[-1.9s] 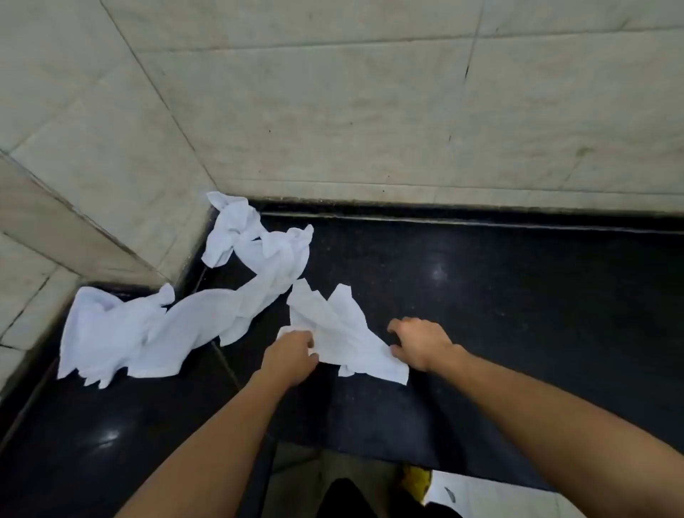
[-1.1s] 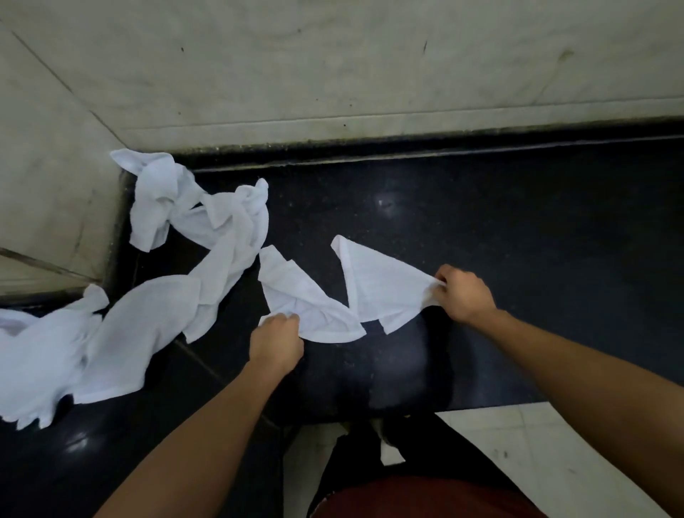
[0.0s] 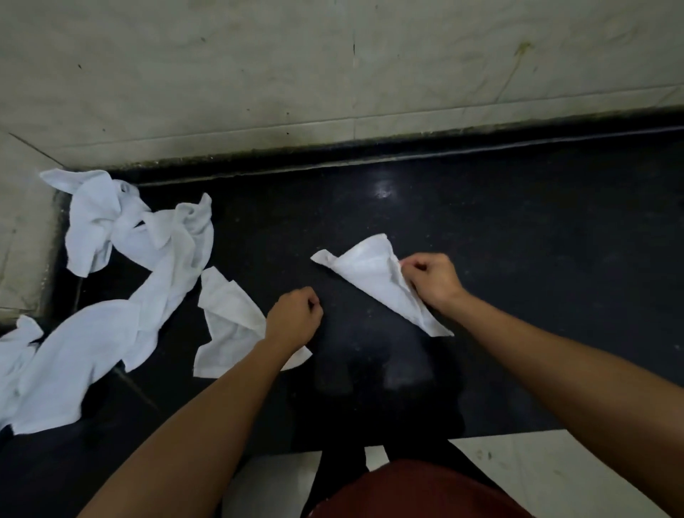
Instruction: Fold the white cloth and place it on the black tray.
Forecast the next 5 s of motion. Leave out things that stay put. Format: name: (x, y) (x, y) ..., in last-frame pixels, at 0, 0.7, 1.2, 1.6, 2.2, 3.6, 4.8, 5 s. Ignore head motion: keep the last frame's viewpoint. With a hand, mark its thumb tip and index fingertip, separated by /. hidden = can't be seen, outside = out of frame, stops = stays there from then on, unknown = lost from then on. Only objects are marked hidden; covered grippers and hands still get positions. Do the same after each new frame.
white square cloth: (376, 276) (398, 269) (383, 290) (384, 295) (379, 298) (374, 279) (368, 284) (370, 287)
left hand: (316, 303)/(317, 307) (344, 256)/(345, 243) (311, 269)/(312, 274) (335, 315)/(331, 316) (336, 354)/(327, 360) (321, 269)/(311, 272) (324, 312)/(325, 282) (324, 311)/(324, 276)
right hand: (404, 268)/(397, 273) (423, 260)/(422, 262) (376, 327)/(370, 324) (429, 285)/(429, 282) (432, 338)/(445, 348) (419, 245)/(425, 244) (408, 280)/(426, 271) (412, 281)/(422, 279)

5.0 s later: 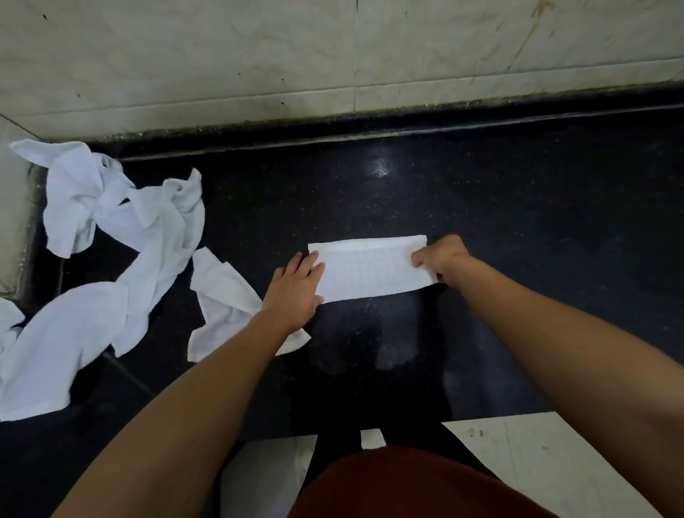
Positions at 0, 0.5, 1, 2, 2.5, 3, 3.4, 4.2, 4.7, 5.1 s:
white square cloth: (370, 268) (329, 272) (330, 270) (337, 267) (365, 282) (491, 317) outside outside outside outside
left hand: (321, 293)/(321, 257) (271, 290)/(267, 273) (295, 280)/(296, 259) (318, 292)/(319, 254) (321, 275)/(325, 240) (462, 285)/(465, 287) outside outside outside outside
right hand: (413, 262)/(424, 260) (323, 261)/(328, 254) (348, 243)/(343, 241) (353, 272)/(370, 262) (382, 284)/(384, 279) (531, 306)/(524, 299) outside outside outside outside

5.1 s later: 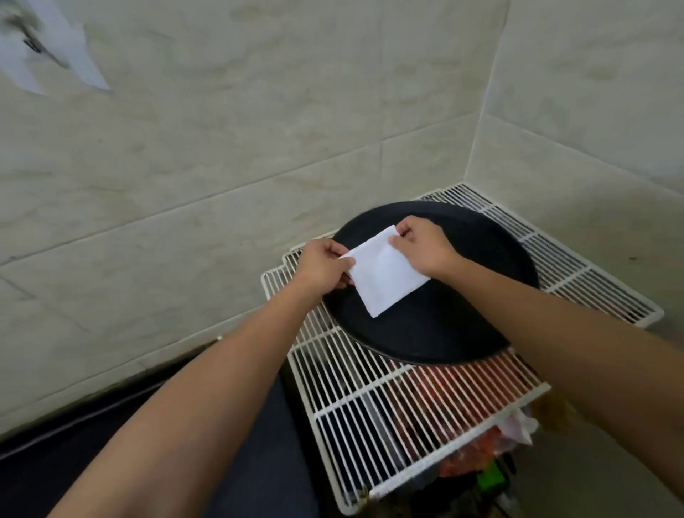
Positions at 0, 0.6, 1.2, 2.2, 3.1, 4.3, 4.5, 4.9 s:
white square cloth: (385, 271) (371, 255) (397, 250) hidden hidden hidden hidden hidden
left hand: (349, 262)/(345, 259) (339, 245)/(336, 245) (246, 309)/(245, 308) unknown
right hand: (393, 235)/(397, 237) (383, 230)/(380, 231) (319, 252)/(316, 241) outside outside outside outside outside

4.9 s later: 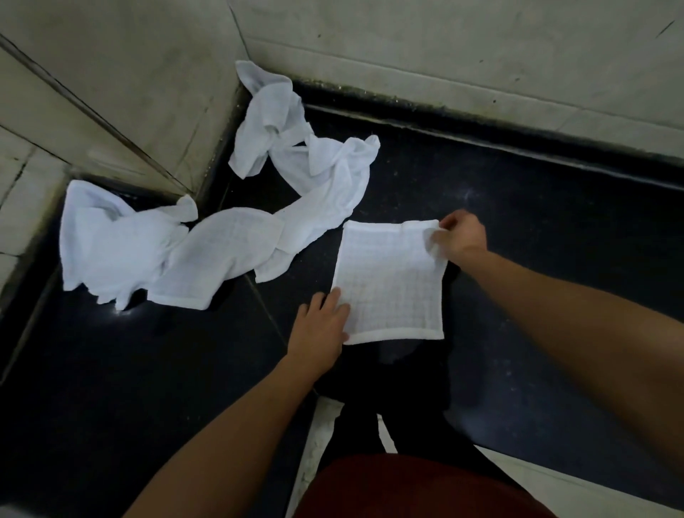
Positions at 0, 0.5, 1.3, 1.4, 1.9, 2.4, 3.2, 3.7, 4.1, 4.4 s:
white square cloth: (391, 281) (387, 280) (395, 301) (396, 306) (402, 320) (399, 302) (398, 299) (401, 301) (401, 301) (380, 298)
left hand: (346, 329)/(346, 304) (358, 272)/(365, 253) (376, 384)/(365, 365) (365, 380)/(362, 370) (342, 350)/(348, 348) (344, 265)/(356, 268) (355, 323)/(354, 322) (351, 315)/(359, 300) (358, 313)/(367, 282) (333, 301)/(332, 282)
right hand: (435, 233)/(440, 227) (409, 304)/(408, 292) (444, 367)/(448, 366) (447, 376)/(450, 374) (458, 356)/(463, 360) (454, 282)/(456, 286) (402, 334)/(402, 332) (455, 303)/(469, 298) (447, 306)/(455, 306) (405, 296)/(415, 288)

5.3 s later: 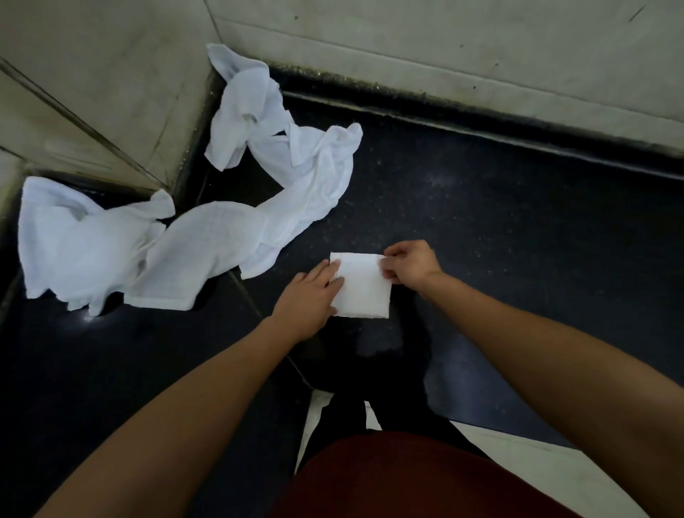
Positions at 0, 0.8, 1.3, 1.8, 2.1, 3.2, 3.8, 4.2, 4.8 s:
white square cloth: (360, 285) (371, 291) (522, 335) outside outside outside outside outside outside
left hand: (336, 304)/(342, 271) (358, 273)/(357, 252) (503, 311)/(497, 308) outside outside outside outside outside outside
right hand: (384, 263)/(387, 258) (385, 285)/(389, 277) (544, 337)/(539, 328) outside outside outside outside outside outside

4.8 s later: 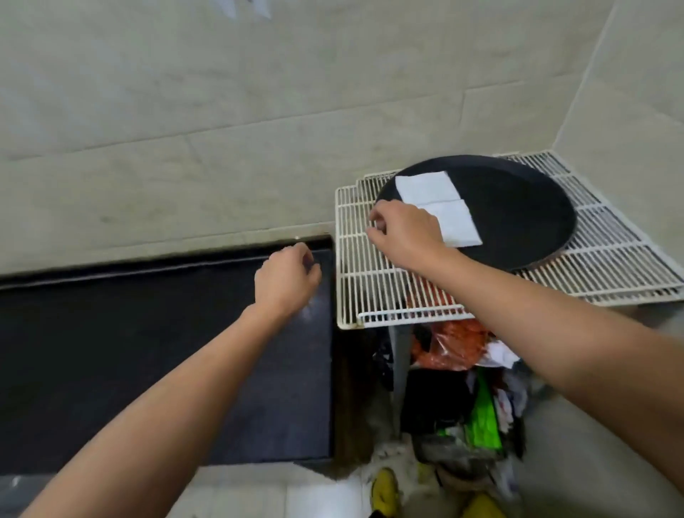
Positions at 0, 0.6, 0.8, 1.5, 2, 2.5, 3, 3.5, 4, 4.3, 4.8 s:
left hand: (316, 264)/(310, 264) outside outside outside outside outside outside outside outside outside outside
right hand: (369, 223)/(371, 216) (48, 462)/(56, 447) outside outside outside outside outside outside outside outside outside

